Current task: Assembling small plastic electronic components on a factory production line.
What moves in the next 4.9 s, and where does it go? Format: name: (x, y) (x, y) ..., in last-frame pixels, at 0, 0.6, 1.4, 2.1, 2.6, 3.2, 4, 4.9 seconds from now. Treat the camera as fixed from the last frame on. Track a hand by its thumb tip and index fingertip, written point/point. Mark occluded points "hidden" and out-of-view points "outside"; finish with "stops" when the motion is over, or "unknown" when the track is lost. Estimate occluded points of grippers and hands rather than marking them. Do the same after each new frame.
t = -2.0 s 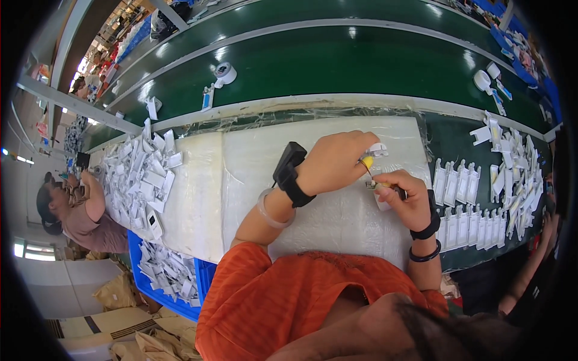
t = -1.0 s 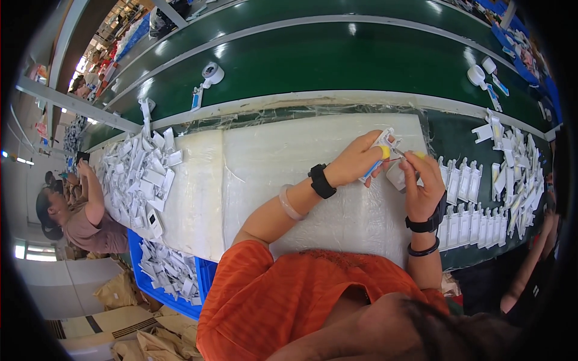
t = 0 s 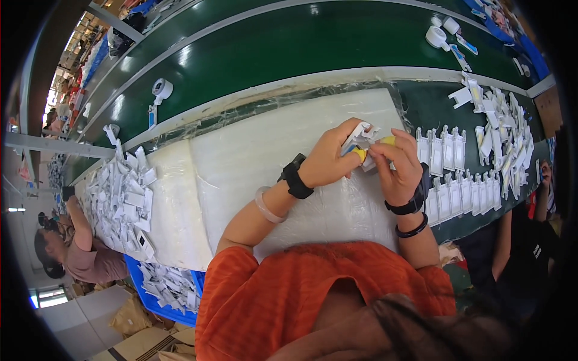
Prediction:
white lamp assembly with blue battery: (359, 144) (361, 144) (362, 146) (365, 145) (359, 150) (354, 153) (157, 111) (157, 111)
white lamp assembly with blue battery: (450, 49) (450, 49) (450, 49) (450, 49) (450, 49) (450, 49) (450, 49) (396, 53)
left hand: (359, 153)/(369, 132) (362, 160)/(374, 138) (375, 163)/(376, 133) (367, 154)/(374, 135) (375, 155)/(379, 138) (369, 151)/(376, 136) (289, 78)/(290, 57) (367, 64)/(350, 64)
right hand: (374, 154)/(374, 147) (375, 155)/(378, 148) (376, 154)/(378, 147) (376, 155)/(378, 148) (377, 156)/(377, 147) (372, 155)/(377, 149) (348, 160)/(348, 153) (363, 153)/(360, 142)

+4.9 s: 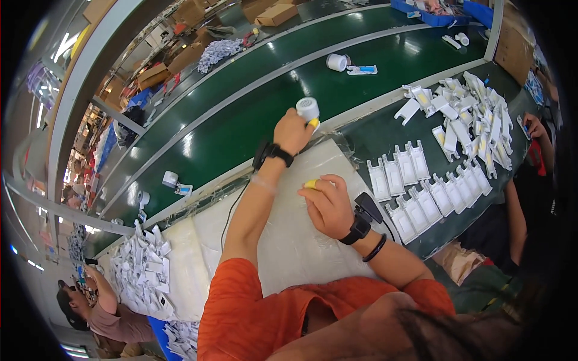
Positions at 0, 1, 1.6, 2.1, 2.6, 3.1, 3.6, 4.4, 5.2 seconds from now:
white lamp assembly with blue battery: (306, 113) (276, 219) (277, 211) (274, 197) (296, 198) (266, 196) (267, 198) (270, 200) (289, 178)
left hand: (314, 124)/(302, 129) (306, 199)/(296, 174) (312, 208)/(315, 187) (286, 205)/(290, 195) (287, 190)/(296, 183) (300, 201)/(306, 184) (300, 205)/(311, 185) (306, 206)/(311, 183) (304, 203)/(310, 192)
right hand: (312, 199)/(302, 192) (319, 200)/(312, 192) (326, 194)/(320, 188) (304, 213)/(302, 203) (313, 197)/(312, 192) (319, 199)/(314, 194) (320, 199)/(316, 193) (321, 203)/(316, 194) (309, 211)/(307, 202)

